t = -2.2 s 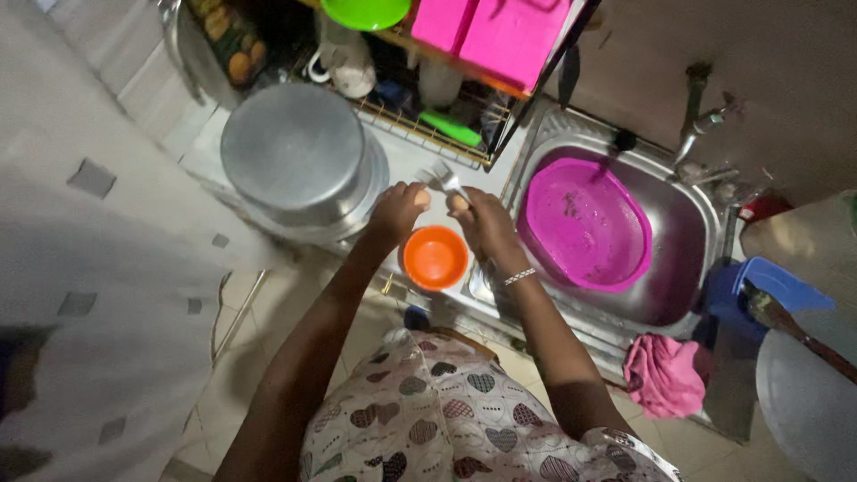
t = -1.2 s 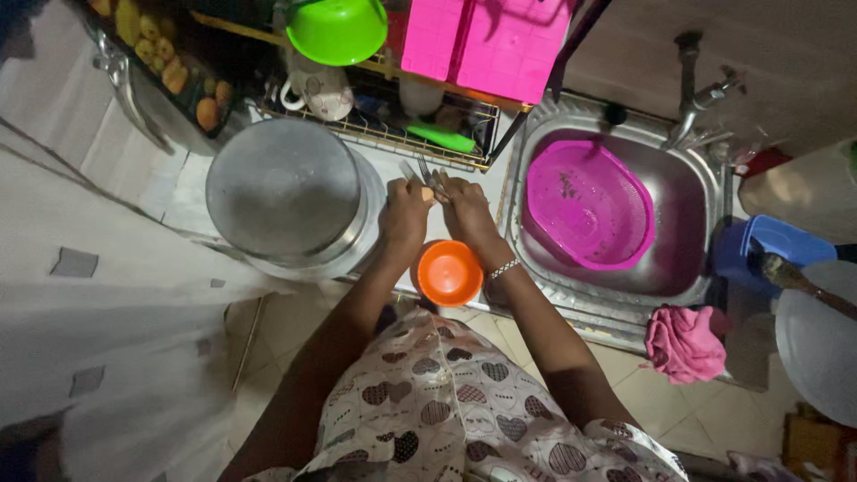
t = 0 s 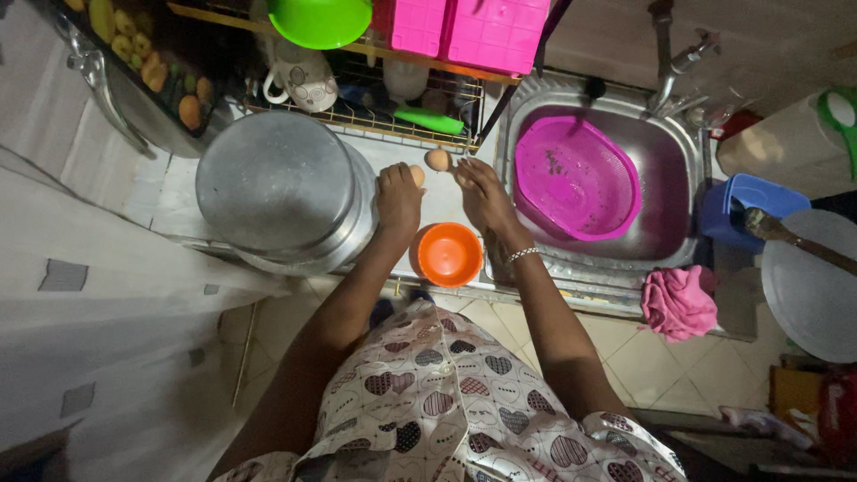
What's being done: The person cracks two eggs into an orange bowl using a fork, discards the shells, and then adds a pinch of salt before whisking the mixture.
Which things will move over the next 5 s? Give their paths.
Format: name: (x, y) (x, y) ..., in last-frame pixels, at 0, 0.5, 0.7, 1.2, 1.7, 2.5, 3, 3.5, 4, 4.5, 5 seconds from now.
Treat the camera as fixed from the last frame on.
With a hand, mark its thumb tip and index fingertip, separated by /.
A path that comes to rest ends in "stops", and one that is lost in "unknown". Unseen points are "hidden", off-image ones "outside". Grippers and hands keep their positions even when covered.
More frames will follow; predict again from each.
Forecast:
metal fork: (455, 169) (454, 167) (455, 167) (455, 165) (491, 179) (489, 241) (478, 244) (471, 248) (472, 248) (466, 250) (493, 255)
brown egg: hidden (472, 165) (471, 164) (471, 163) (466, 200) (450, 226) (448, 235) stops
left hand: (426, 193)/(403, 166) (433, 195)/(415, 160) (434, 194)/(420, 157) (429, 202)/(396, 158) (447, 219)/(437, 194) (443, 221)/(454, 215) (445, 243)/(447, 219) (450, 248)/(449, 234) (447, 246)/(446, 233) (448, 245)/(452, 239) (444, 239)/(446, 231)
right hand: (469, 185)/(463, 164) (465, 183)/(457, 171) (467, 180)/(461, 171) (467, 181)/(460, 169) (472, 207)/(464, 187) (498, 268)/(495, 248) (488, 277)/(488, 259) (481, 287)/(481, 270) (483, 289)/(481, 268) (480, 302)/(480, 270) (502, 293)/(497, 264)

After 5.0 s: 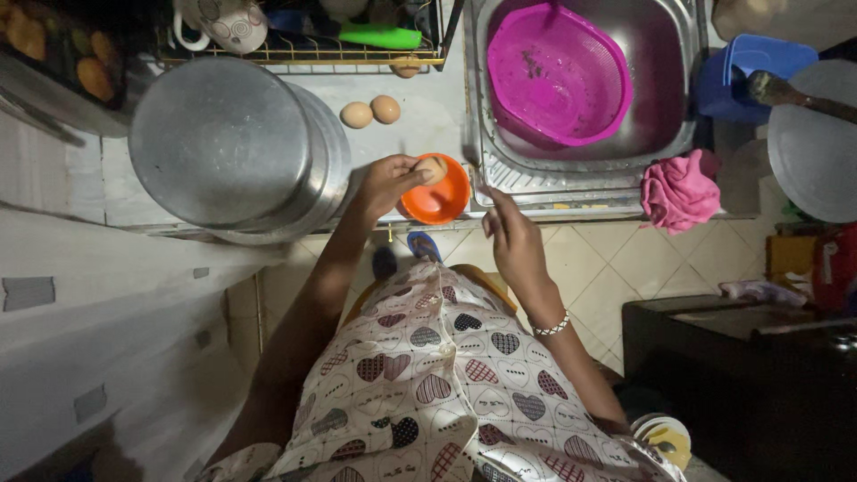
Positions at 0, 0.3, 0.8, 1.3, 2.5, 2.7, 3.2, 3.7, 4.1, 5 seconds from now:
metal fork: (479, 181) (449, 180) (479, 182) (454, 145) (434, 151) (432, 154) (432, 152) (431, 153) (436, 153) (448, 154)
left hand: (426, 174)/(427, 165) (431, 172)/(432, 168) (430, 178)/(431, 165) (440, 186)/(441, 162) (441, 188)/(437, 164) (440, 189)/(434, 167) (439, 188)/(434, 167) (435, 186)/(428, 170) (425, 183)/(426, 170) (439, 192)/(445, 171)
right hand: (495, 219)/(485, 189) (473, 230)/(467, 200) (491, 213)/(479, 210) (453, 184)/(456, 167) (446, 188)/(451, 160) (445, 187)/(449, 160) (446, 186)/(449, 159) (448, 187)/(447, 156) (457, 188)/(451, 156) (465, 190)/(468, 168)

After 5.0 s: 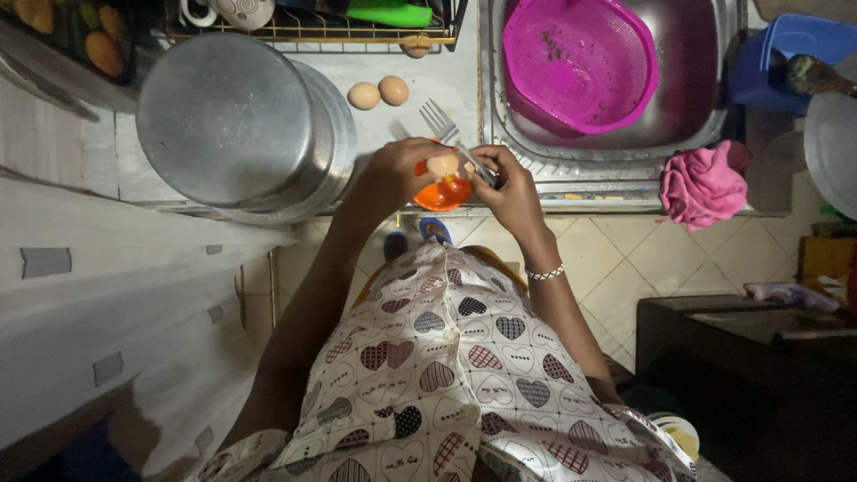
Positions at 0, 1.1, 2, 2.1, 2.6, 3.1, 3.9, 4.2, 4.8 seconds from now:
metal fork: (453, 138) (465, 133) (469, 127) (470, 126) (465, 125) (459, 131) (521, 149) (517, 156) (502, 143)
brown egg: (446, 165) (452, 166) (451, 163) (450, 162) (446, 163) (450, 162) (458, 111) (474, 108) (543, 126)
left hand: (440, 177)/(447, 155) (442, 182)/(450, 155) (441, 178)/(444, 149) (439, 178)/(442, 148) (432, 176)/(440, 151) (437, 177)/(442, 147) (452, 125)/(450, 97) (473, 118)/(463, 108) (383, 95)/(387, 74)
right hand: (469, 176)/(474, 153) (474, 174)/(479, 150) (478, 168)/(473, 151) (477, 167)/(472, 150) (473, 165)/(471, 149) (465, 170)/(467, 166) (512, 174)/(510, 168) (511, 181)/(508, 174) (498, 177)/(496, 170)

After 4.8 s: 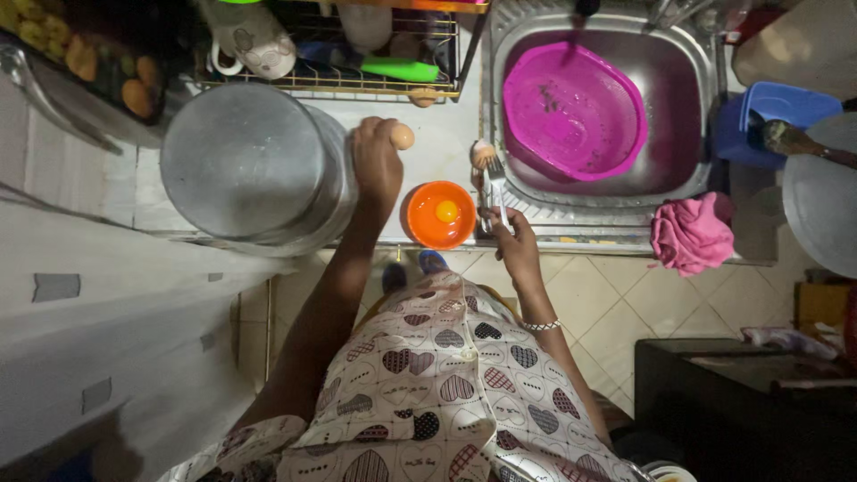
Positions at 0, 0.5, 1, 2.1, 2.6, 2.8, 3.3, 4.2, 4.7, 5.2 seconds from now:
metal fork: (499, 187) (517, 184) (560, 164) (459, 211) (460, 212) (460, 213) (527, 197) (470, 176) (455, 175) (445, 189)
pale brown egg: (377, 137) (380, 136) (413, 165) (437, 204) (442, 199) (439, 202) (439, 195) (443, 209) stops
left hand: (390, 140)/(394, 122) (371, 150)/(374, 127) (414, 181)/(409, 153) (437, 216)/(440, 195) (437, 209)/(436, 195) (439, 210)/(439, 195) (438, 202)/(437, 192) (438, 227)/(446, 191) (442, 220)/(438, 176) (436, 218)/(438, 192)
right hand: (495, 219)/(493, 212) (509, 212)/(509, 208) (542, 196)/(542, 186) (479, 253)/(476, 234) (514, 250)/(501, 235) (468, 271)/(476, 243) (513, 239)/(501, 224) (461, 218)/(467, 199) (452, 218)/(459, 200) (452, 221)/(459, 197)

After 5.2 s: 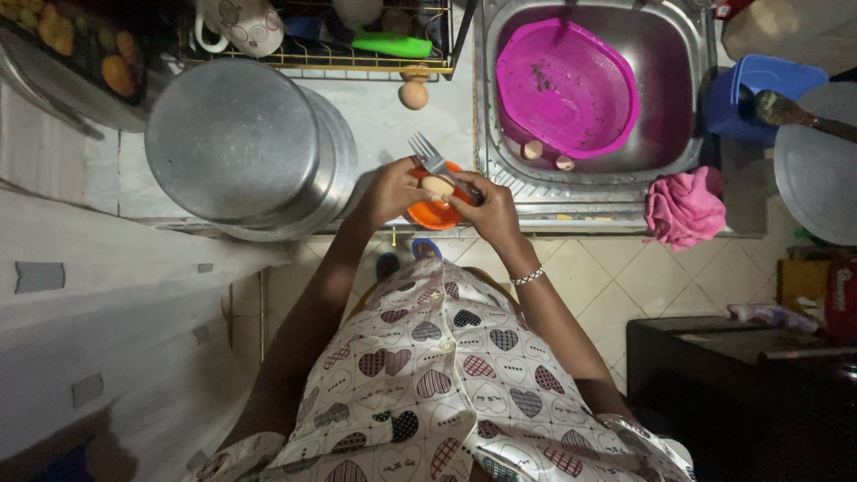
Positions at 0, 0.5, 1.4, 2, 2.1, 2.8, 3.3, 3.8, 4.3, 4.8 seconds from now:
metal fork: (439, 166) (437, 170) (465, 158) (481, 179) (481, 177) (460, 146) (452, 143) (453, 196) (469, 212) (469, 212)
pale brown egg: (437, 187) (434, 190) (438, 188) (442, 190) (441, 188) (443, 189) (433, 189) (431, 172) (451, 165) (477, 163)
left hand: (431, 197)/(431, 171) (424, 197)/(420, 181) (426, 202)/(441, 172) (424, 191)/(452, 170) (421, 189)/(450, 164) (433, 207)/(439, 174) (433, 208)/(432, 177) (438, 190)/(421, 152) (454, 188)/(441, 143) (477, 182)/(466, 142)
right hand: (448, 198)/(454, 174) (452, 202)/(453, 175) (469, 195)/(468, 180) (471, 202)/(474, 193) (470, 202)/(474, 193) (461, 183)/(465, 189) (470, 176)/(469, 160) (484, 207)/(476, 191) (561, 162)/(564, 161) (561, 165)/(569, 157)

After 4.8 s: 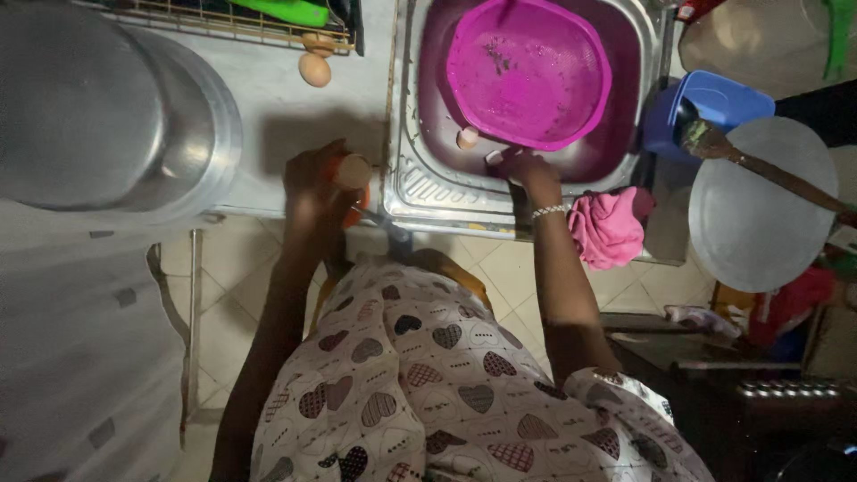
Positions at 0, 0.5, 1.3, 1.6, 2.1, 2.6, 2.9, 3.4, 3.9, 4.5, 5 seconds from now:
brown egg: (467, 137) (467, 137) hidden hidden (435, 139) (414, 112) (316, 195) (150, 327) outside outside outside
pale brown egg: (354, 171) (392, 173) (397, 171) (381, 163) (377, 158) (364, 162) (321, 209) (218, 310) (26, 228) outside outside
white curtain with grey squares: (83, 355) (83, 355) (83, 355) (83, 355) (83, 355) (83, 355) (83, 355) (83, 355) (83, 355) outside outside
left hand: (354, 193)/(340, 146) (399, 191)/(380, 149) (404, 193)/(387, 150) (388, 187)/(373, 143) (386, 183)/(370, 136) (376, 180)/(344, 141) (339, 224)/(298, 189) (237, 321)/(193, 300) (56, 244)/outside outside outside
right hand: (491, 167)/(503, 158) (476, 158)/(488, 152) (452, 135)/(461, 132) (442, 129)/(449, 126) (438, 133)/(444, 127) (423, 126)/(426, 103) (337, 203)/(326, 174) (176, 323)/(169, 298) (8, 283)/(14, 256) outside outside

